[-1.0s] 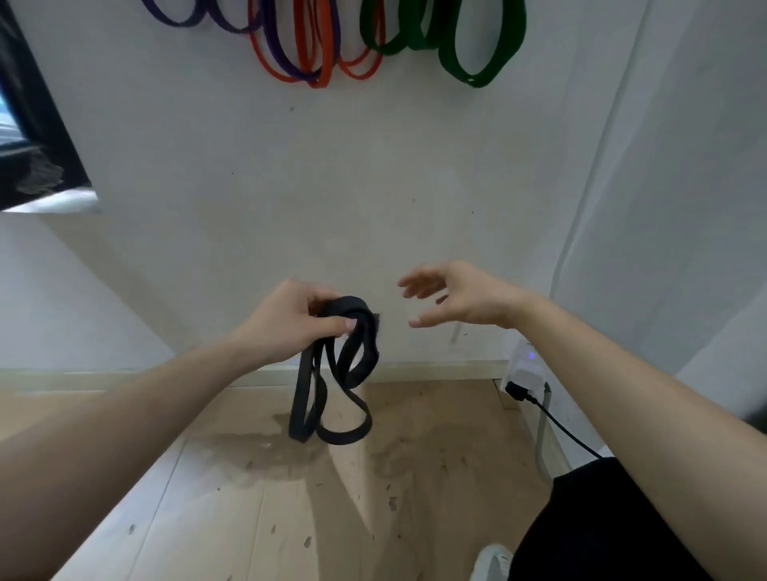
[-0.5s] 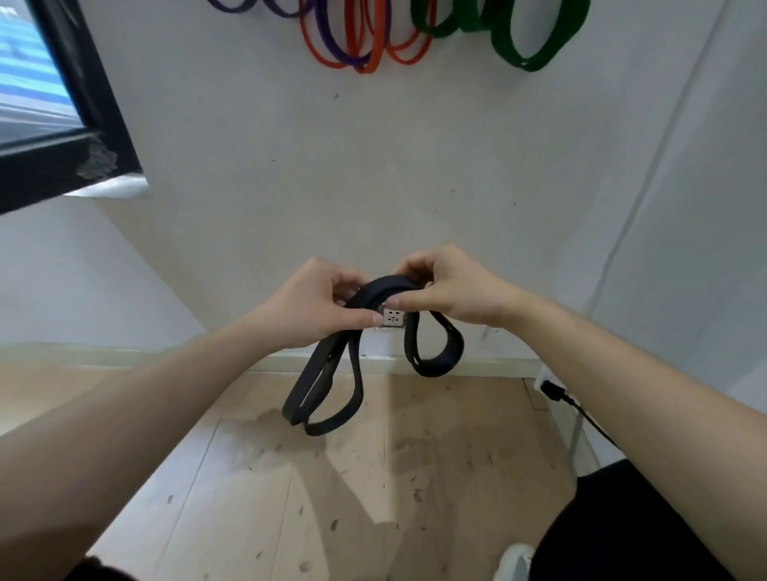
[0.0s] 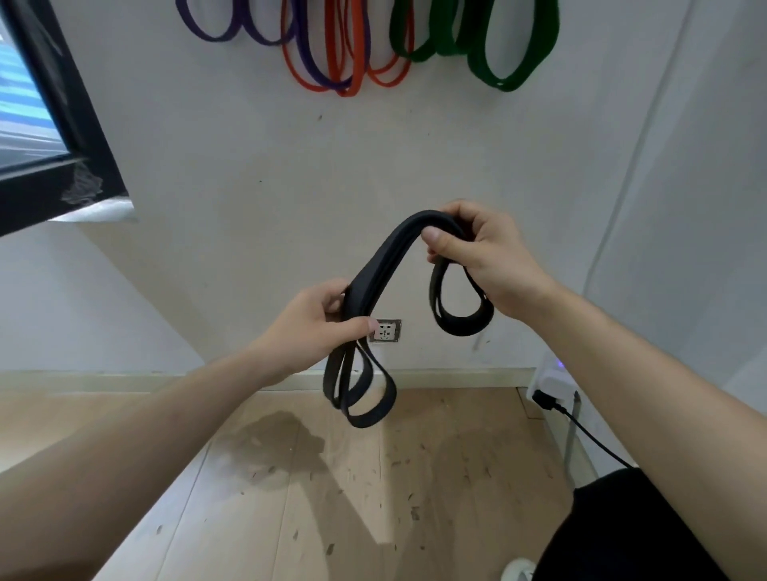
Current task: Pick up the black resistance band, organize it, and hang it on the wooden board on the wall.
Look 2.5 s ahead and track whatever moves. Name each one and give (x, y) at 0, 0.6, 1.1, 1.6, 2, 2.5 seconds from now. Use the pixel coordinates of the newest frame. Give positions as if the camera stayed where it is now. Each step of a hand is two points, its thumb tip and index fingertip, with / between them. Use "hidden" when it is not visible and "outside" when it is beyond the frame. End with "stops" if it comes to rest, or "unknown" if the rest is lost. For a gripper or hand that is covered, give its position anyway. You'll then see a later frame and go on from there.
black resistance band: (386, 258) (389, 261) (429, 225) (463, 180) outside outside
left hand: (374, 324)/(371, 310) (355, 282)/(356, 278) (384, 299)/(389, 290) (411, 238)/(406, 213) (478, 33)/(470, 18) outside
right hand: (425, 233)/(426, 229) (439, 298)/(431, 297) (477, 194)/(472, 181) (530, 157)/(532, 136) (566, 69)/(574, 69) outside

